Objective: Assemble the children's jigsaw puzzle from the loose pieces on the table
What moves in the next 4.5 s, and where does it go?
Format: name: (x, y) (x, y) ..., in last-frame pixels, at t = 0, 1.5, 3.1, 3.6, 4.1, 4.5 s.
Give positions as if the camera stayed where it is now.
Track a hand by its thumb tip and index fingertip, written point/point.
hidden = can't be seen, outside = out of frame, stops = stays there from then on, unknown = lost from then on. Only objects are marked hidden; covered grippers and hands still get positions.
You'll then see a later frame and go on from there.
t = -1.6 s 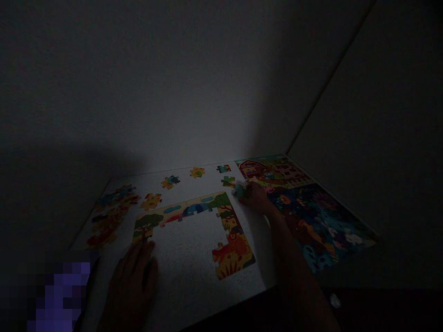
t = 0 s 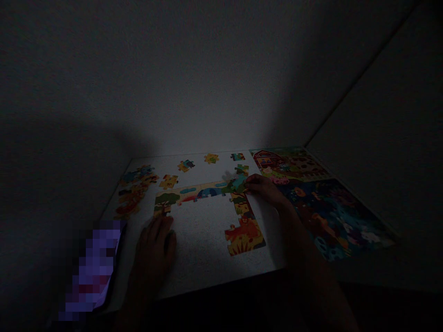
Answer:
teal and green puzzle piece: (239, 183) (255, 180) stops
yellow and orange patterned puzzle piece: (169, 182) (169, 182) (169, 181) (185, 193) (160, 177) (160, 177)
right hand: (245, 186)/(249, 183) (238, 158)/(235, 151) (168, 186)/(175, 178) (194, 191)/(198, 184) (172, 177)/(170, 171) (146, 186)/(148, 181)

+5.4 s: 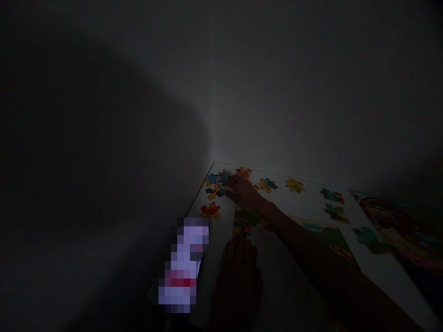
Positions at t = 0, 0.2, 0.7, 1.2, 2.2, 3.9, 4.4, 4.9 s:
yellow and orange patterned puzzle piece: (248, 189) (248, 189) (241, 182) (244, 189) (246, 196) stops
orange and red patterned puzzle piece: (244, 172) (244, 172) (244, 172) (244, 172) (253, 176) stops
right hand: (225, 192)/(223, 186) (216, 212)/(208, 209) (238, 192)/(236, 183) (248, 193)/(243, 189) (256, 180)/(257, 179) (385, 243)/(378, 236) (360, 240)/(376, 236) (337, 214)/(334, 204)

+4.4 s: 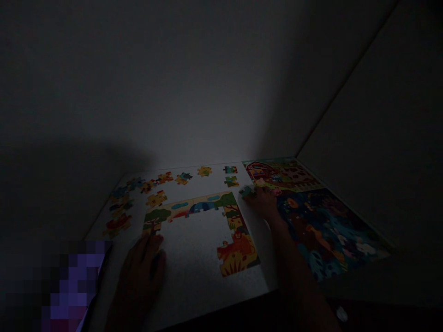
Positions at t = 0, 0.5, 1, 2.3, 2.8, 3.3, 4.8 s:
right hand: (245, 196)/(254, 189) (233, 184)/(233, 177) (242, 179)/(241, 173) unknown

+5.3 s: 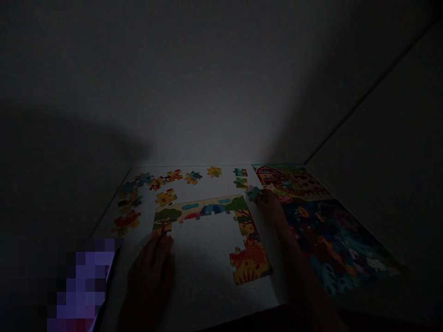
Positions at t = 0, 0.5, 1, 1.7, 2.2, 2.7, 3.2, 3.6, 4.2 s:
green and yellow puzzle piece: (241, 183) (241, 183) (240, 183) (240, 186) (217, 259) (220, 251) (210, 265) (208, 268) (199, 268)
yellow puzzle piece with green patch: (214, 172) (214, 172) (214, 172) (214, 172) (214, 172) (214, 172) (215, 171) (217, 188) (224, 238)
left hand: (169, 257)/(171, 240) (168, 257)/(171, 239) (166, 258)/(170, 239) (167, 260)/(170, 239) (171, 267)/(178, 250) (214, 274)/(220, 255) (195, 284)/(207, 265) (196, 286)/(209, 262) (192, 288)/(202, 264)
right hand: (257, 197)/(258, 192) (253, 183)/(254, 179) (243, 183)/(241, 177) (239, 191)/(242, 185) (223, 231)/(221, 228) (241, 178)/(240, 172) (217, 175)/(217, 167) unknown

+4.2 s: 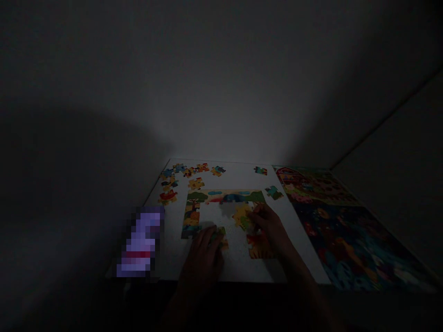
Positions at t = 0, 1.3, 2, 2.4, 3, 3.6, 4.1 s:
green and yellow puzzle piece: (221, 236) (216, 212) (215, 217) (215, 217) (216, 219) (220, 239) (223, 249)
yellow puzzle piece with green patch: (244, 216) (241, 233) (241, 245) stops
left hand: (215, 251)/(224, 236) (212, 232)/(226, 219) (238, 257)/(245, 245) (240, 256)/(247, 246) (206, 232)/(214, 219) (216, 246)/(223, 227) (217, 258)/(226, 240)
right hand: (249, 213)/(257, 213) (251, 217)/(243, 211) (259, 203)/(255, 202) (259, 203)/(255, 201) (259, 203)/(255, 202) (258, 204)/(255, 203) (247, 259)/(239, 245)

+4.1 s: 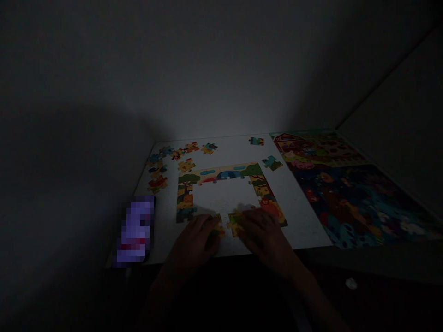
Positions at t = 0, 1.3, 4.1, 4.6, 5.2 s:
teal and green puzzle piece: (272, 163) (272, 163) (272, 163) (252, 183) (216, 219)
green and yellow puzzle piece: (218, 227) (229, 222) (216, 226) stops
left hand: (214, 235)/(221, 218) (221, 232)/(228, 225) (356, 286)/(356, 276) unknown

